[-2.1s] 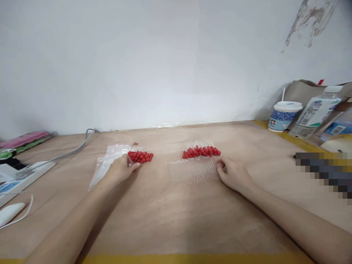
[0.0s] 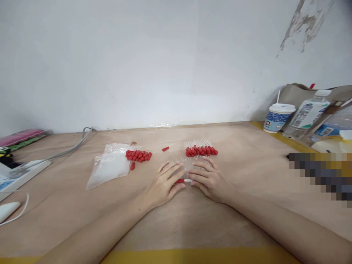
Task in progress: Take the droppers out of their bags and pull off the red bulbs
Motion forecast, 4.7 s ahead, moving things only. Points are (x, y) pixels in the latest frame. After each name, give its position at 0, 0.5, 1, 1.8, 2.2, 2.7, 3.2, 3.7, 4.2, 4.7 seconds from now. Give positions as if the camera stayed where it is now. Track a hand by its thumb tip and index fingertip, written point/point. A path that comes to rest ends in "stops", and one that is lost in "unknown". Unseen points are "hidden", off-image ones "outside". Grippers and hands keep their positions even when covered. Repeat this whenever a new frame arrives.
red rubber bulb: (180, 181) (181, 184) (182, 186) (179, 190) (154, 178) (129, 167) stops
red rubber bulb: (166, 149) (166, 149) (166, 149) (166, 149) (166, 149) (166, 149) (166, 149) (172, 149) (169, 173) (175, 181)
clear glass dropper tube: (189, 180) (187, 183) (189, 186) (188, 189) (216, 159) (218, 164) hidden hidden hidden hidden
clear glass dropper tube: hidden (181, 147) (181, 147) (181, 147) (181, 147) (181, 147) (181, 147) (178, 143) (186, 166) (184, 180)
left hand: (183, 184)/(186, 172) (184, 186)/(189, 179) (183, 190)/(186, 186) (177, 190)/(180, 187) (127, 157)/(127, 158) (127, 155)/(122, 153) (175, 155)/(169, 155) (171, 151)/(168, 154) (166, 176)/(166, 175) (173, 183)/(174, 179)
right hand: (193, 181)/(188, 177) (192, 185)/(185, 180) (193, 189)/(189, 186) (202, 188)/(195, 184) (221, 158)/(221, 162) (222, 164)/(220, 167) (215, 163)/(216, 168) (217, 159)/(217, 166) (214, 161)/(210, 157) (192, 181)/(188, 180)

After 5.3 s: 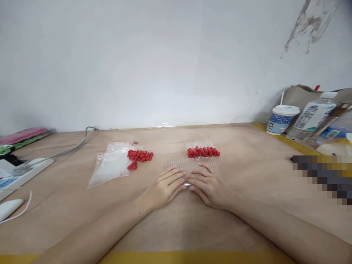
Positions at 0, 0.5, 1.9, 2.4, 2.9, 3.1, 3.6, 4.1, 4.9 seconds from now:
red rubber bulb: hidden hidden hidden hidden (190, 151) (188, 150) (186, 148) (181, 145) (174, 172)
clear glass dropper tube: (187, 185) (188, 187) (216, 165) hidden hidden hidden hidden hidden hidden
clear glass dropper tube: hidden hidden hidden hidden hidden hidden hidden (185, 141) (185, 170)
left hand: (183, 187)/(188, 181) (183, 189)/(186, 185) (129, 160)/(125, 163) (173, 158)/(173, 157) (194, 156)/(192, 148) (194, 154)/(192, 150) (191, 150)/(191, 148) (181, 144)/(180, 145) (169, 174)/(172, 172)
right hand: (193, 187)/(186, 182) (195, 189)/(188, 185) (219, 167)/(215, 165) (218, 180)/(212, 163) (220, 180)/(212, 163) (220, 180)/(213, 160) (216, 173)/(212, 161) (218, 163)/(215, 159) (191, 179)/(187, 169)

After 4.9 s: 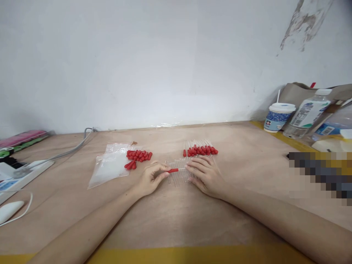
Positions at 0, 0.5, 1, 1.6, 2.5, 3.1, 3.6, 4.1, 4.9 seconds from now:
red rubber bulb: (173, 171) (176, 173) hidden hidden hidden hidden hidden (124, 166) (124, 166)
red rubber bulb: (185, 153) (185, 153) (185, 153) (185, 153) (185, 153) (185, 153) (185, 153) (185, 152) (175, 176)
clear glass dropper tube: (183, 169) (185, 173) (184, 176) (185, 179) (198, 166) hidden hidden hidden hidden
clear glass dropper tube: (185, 145) (185, 145) (185, 145) (185, 145) (185, 145) (185, 145) (185, 145) (185, 145) (186, 175)
left hand: (168, 173)/(170, 171) (179, 178)/(182, 167) (181, 178)/(185, 173) (179, 181)/(183, 180) (131, 155)/(130, 151) (129, 164)/(121, 161) (150, 155)/(148, 158) (188, 155)/(182, 157) (170, 179)/(172, 176)
right hand: (190, 177)/(185, 167) (189, 174)/(186, 172) (189, 179)/(183, 174) (191, 182)/(186, 180) (202, 166)/(198, 167) (192, 180)/(194, 171) (195, 177)/(197, 169) (200, 167)/(201, 168) (190, 179)/(186, 170)

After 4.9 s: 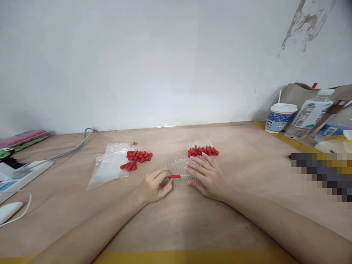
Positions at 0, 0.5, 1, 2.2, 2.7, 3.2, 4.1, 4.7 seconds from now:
red rubber bulb: (175, 177) (178, 178) hidden (173, 186) hidden hidden (124, 160) (124, 160)
clear glass dropper tube: (186, 176) (184, 178) (183, 180) (181, 186) (188, 165) (190, 171) hidden hidden
left hand: (170, 180)/(172, 177) (180, 181)/(183, 175) (180, 183)/(183, 179) (172, 187)/(175, 185) (123, 155)/(124, 156) (138, 156)/(138, 159) (173, 187)/(174, 163) unknown
right hand: (190, 180)/(186, 171) (188, 180)/(183, 176) (188, 182)/(183, 180) (195, 188)/(185, 185) (196, 170)/(192, 168) (193, 174)/(190, 172) (187, 185)/(184, 171) (205, 184)/(201, 161)

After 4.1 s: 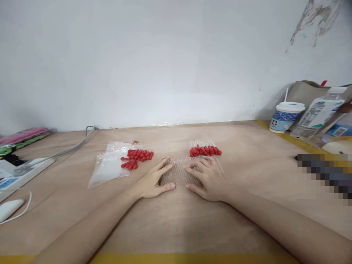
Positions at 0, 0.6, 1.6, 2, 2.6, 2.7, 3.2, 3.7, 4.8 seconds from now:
red rubber bulb: hidden hidden (191, 145) (174, 176) (176, 179) (176, 180) (178, 183) hidden (122, 165)
clear glass dropper tube: hidden hidden (194, 138) (187, 172) (184, 180) (184, 180) (183, 182) (196, 164) hidden
right hand: (188, 185)/(185, 171) (207, 185)/(203, 161) (208, 164)/(204, 160) (194, 177)/(189, 166) (188, 182)/(182, 178) (188, 182)/(182, 179) (190, 185)/(185, 185) (200, 167)/(194, 162) (197, 171)/(199, 166)

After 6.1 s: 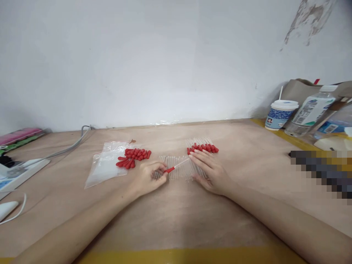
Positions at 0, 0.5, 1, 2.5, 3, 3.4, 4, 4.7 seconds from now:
red rubber bulb: (169, 170) (174, 177) (177, 181) (114, 156) (118, 158) (120, 160) stops
glass dropper with red bulb: hidden hidden hidden hidden (189, 149) (189, 149) (181, 145) (179, 180)
clear glass dropper tube: (182, 163) (183, 177) (181, 181) (198, 164) hidden hidden hidden hidden
left hand: (167, 173)/(168, 172) (175, 184)/(178, 173) (177, 183)/(182, 179) (125, 155)/(119, 158) (123, 148)/(121, 147) (184, 155)/(179, 155) (180, 151)/(177, 154) (170, 184)/(172, 180)
right hand: (195, 174)/(189, 158) (187, 179)/(181, 176) (187, 183)/(180, 180) (201, 164)/(198, 165) (191, 177)/(191, 167) (197, 169)/(197, 165) (201, 165)/(197, 162) (189, 182)/(184, 176)

